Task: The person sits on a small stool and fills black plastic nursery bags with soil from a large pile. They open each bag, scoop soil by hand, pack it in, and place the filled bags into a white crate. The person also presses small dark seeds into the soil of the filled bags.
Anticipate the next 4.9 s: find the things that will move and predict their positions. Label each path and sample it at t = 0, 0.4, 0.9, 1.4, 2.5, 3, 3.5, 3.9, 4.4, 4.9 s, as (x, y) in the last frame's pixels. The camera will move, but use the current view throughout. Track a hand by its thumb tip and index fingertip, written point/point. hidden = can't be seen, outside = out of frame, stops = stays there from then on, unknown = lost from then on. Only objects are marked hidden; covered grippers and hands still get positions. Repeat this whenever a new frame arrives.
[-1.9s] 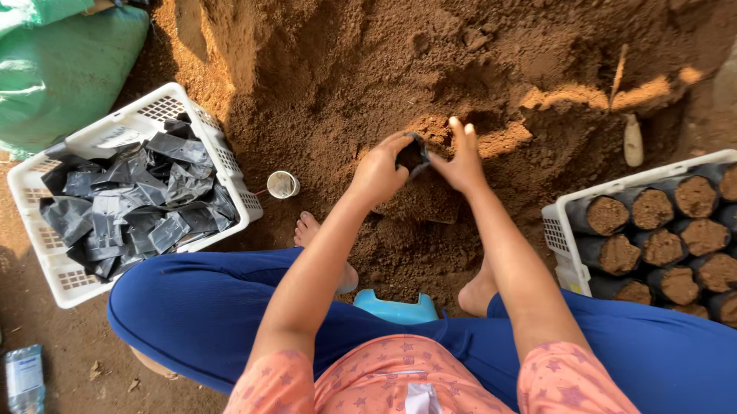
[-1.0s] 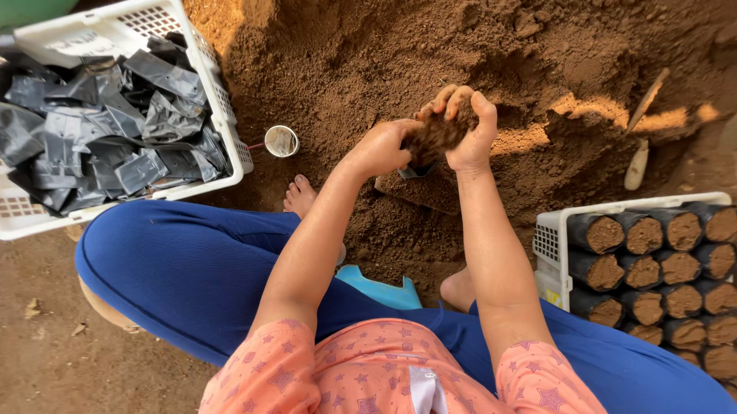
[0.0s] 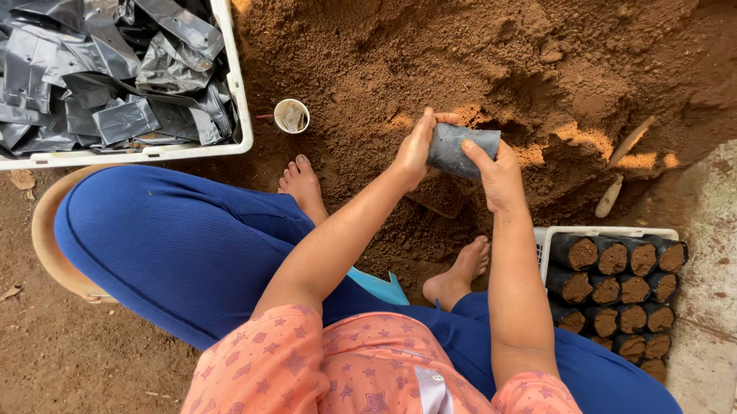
black plastic nursery bag: (463, 151) (465, 153) (488, 149) (492, 150) (501, 179) (520, 213) (461, 178) (457, 176) (458, 170) (443, 171)
left hand: (423, 107)/(458, 120) (423, 103)/(467, 124) (443, 100)/(480, 116) (439, 98)/(488, 101) (435, 153)/(426, 124) (503, 159)/(500, 136) (470, 70)/(466, 65) (483, 85)/(462, 67) (490, 151)/(485, 147) (445, 166)/(450, 151)
right hand: (469, 142)/(467, 140) (483, 143)/(474, 142) (505, 135)/(494, 129) (501, 142)/(497, 134) (508, 178)/(516, 176) (529, 213)/(544, 219) (479, 180)/(484, 173) (503, 107)/(514, 107) (582, 127)/(552, 116) (541, 135)/(517, 142)

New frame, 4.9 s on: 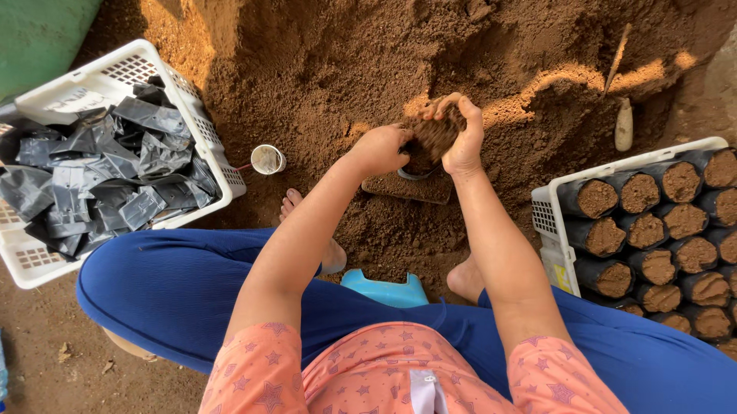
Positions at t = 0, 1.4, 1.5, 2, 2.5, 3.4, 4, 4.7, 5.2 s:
left hand: (402, 158)/(404, 142) (402, 160)/(395, 168) (406, 161)/(403, 169) (414, 162)/(422, 180) (415, 169)/(423, 184) (400, 146)/(393, 154) (396, 143)/(395, 136) (386, 140)/(394, 118) (344, 125)/(352, 113)
right hand: (457, 99)/(440, 113) (429, 187)/(418, 162) (421, 190)/(416, 173) (448, 173)/(432, 157) (447, 176)/(436, 168) (446, 151)/(450, 165) (450, 116)/(457, 120) (456, 111)/(445, 120) (377, 141)/(396, 104)

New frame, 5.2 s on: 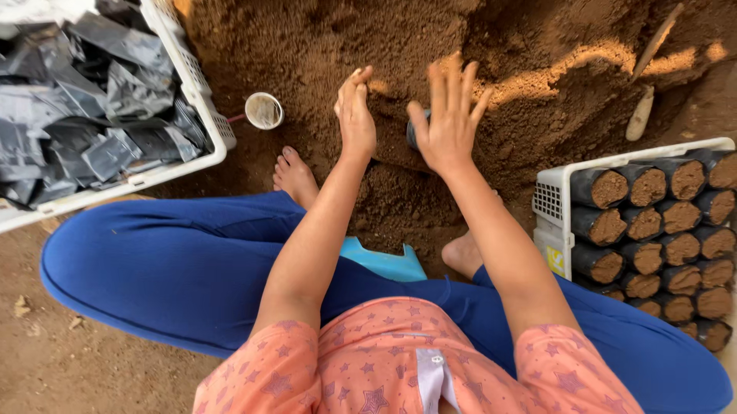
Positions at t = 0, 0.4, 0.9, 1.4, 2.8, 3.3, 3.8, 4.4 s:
black plastic nursery bag: (417, 131) (417, 131) (436, 129) (440, 130) outside (602, 370) outside outside
left hand: (362, 86)/(371, 72) (387, 91)/(389, 97) (414, 124)/(398, 131) (418, 123)/(412, 128) outside (628, 371)/(611, 355) (568, 342)/(559, 326) (551, 341)/(552, 337)
right hand: (401, 110)/(426, 67) (497, 95)/(530, 56) (476, 103)/(481, 106) (466, 129)/(470, 145) outside (633, 402)/(625, 391) outside outside

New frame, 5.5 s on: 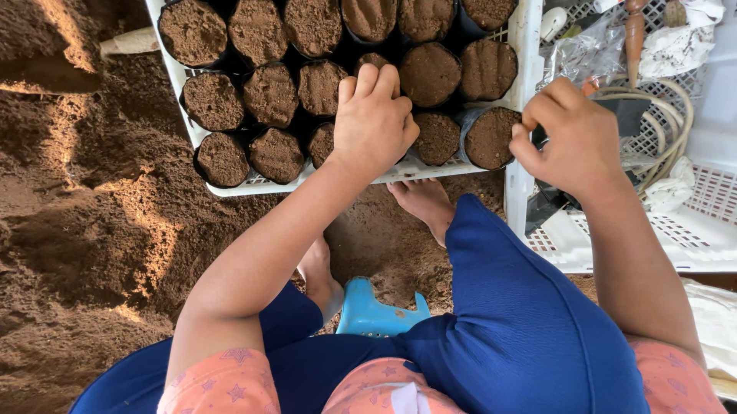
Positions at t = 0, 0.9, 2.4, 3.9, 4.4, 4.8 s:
black plastic nursery bag: (491, 138) (498, 191) (497, 138) stops
soil-filled black nursery bag: (434, 138) (488, 143) stops
left hand: (410, 119)/(399, 118) (329, 158)/(316, 134) (407, 234)/(409, 237) (255, 109)/(284, 60) (258, 102)/(287, 52) (245, 96)/(268, 46)
right hand: (513, 130)/(527, 132) (499, 170)/(506, 165) (432, 185)/(447, 184) (303, 20)/outside (360, 3)/outside outside

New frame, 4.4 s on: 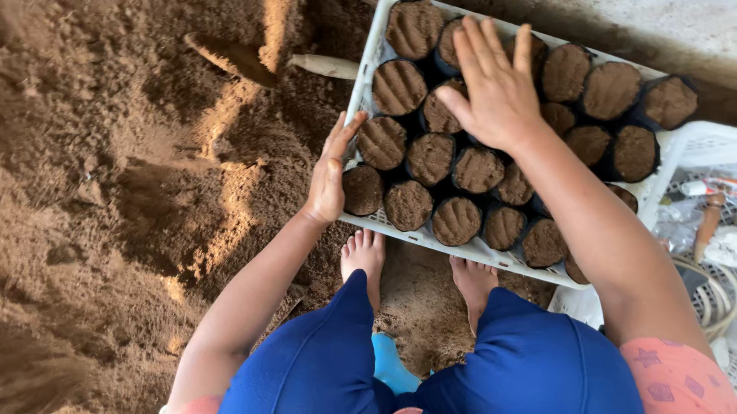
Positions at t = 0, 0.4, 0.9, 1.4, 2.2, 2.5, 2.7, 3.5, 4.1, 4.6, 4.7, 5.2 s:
left hand: (334, 164)/(358, 118) (323, 158)/(342, 110) (328, 159)/(348, 109) (339, 155)/(362, 110) (349, 149)/(364, 110) (260, 152)/(281, 105) (128, 296)/(136, 237) outside outside outside outside outside
right hand: (434, 89)/(453, 32) (478, 76)/(503, 19) (620, 95)/(659, 53) (507, 139)/(513, 138) (473, 151)/(484, 101) (419, 103)/(423, 43) unknown

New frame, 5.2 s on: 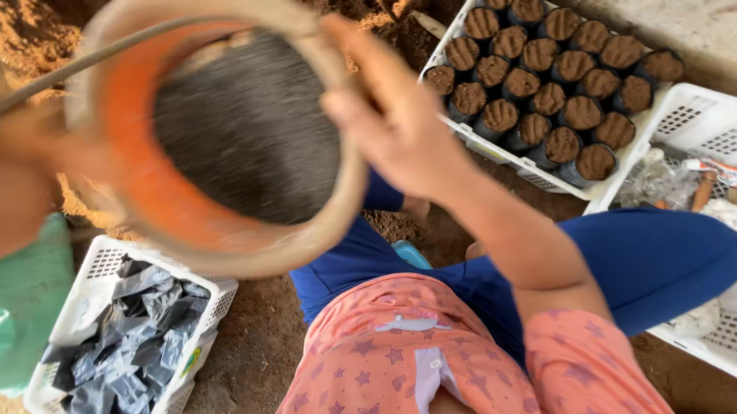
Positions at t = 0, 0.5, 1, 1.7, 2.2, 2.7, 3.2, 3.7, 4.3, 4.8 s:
orange bucket of dark seeds: (219, 132) (448, 173) (434, 177) (467, 186) stops
small wooden stick: hidden hidden hidden (464, 155) (465, 165) (465, 175) (465, 184) (561, 168) (552, 172) (553, 178)
left hand: (213, 127)/(258, 169) (467, 135)/(450, 166) (442, 156)/(434, 173) (467, 222)/(461, 215) (499, 148)/(489, 144) (501, 125)/(495, 116) (432, 158)/(425, 151) (410, 135)/(408, 126) (417, 141)/(413, 133) (429, 140)/(427, 130)
right hand: (332, 102)/(343, 28) (488, 173)/(502, 153) (479, 180)/(480, 172) (481, 119)/(500, 99) (480, 113)/(495, 91) (470, 204)/(463, 190) (471, 199)/(478, 199) (568, 188)/(575, 181) (551, 191)/(559, 187) (542, 196)/(548, 190)

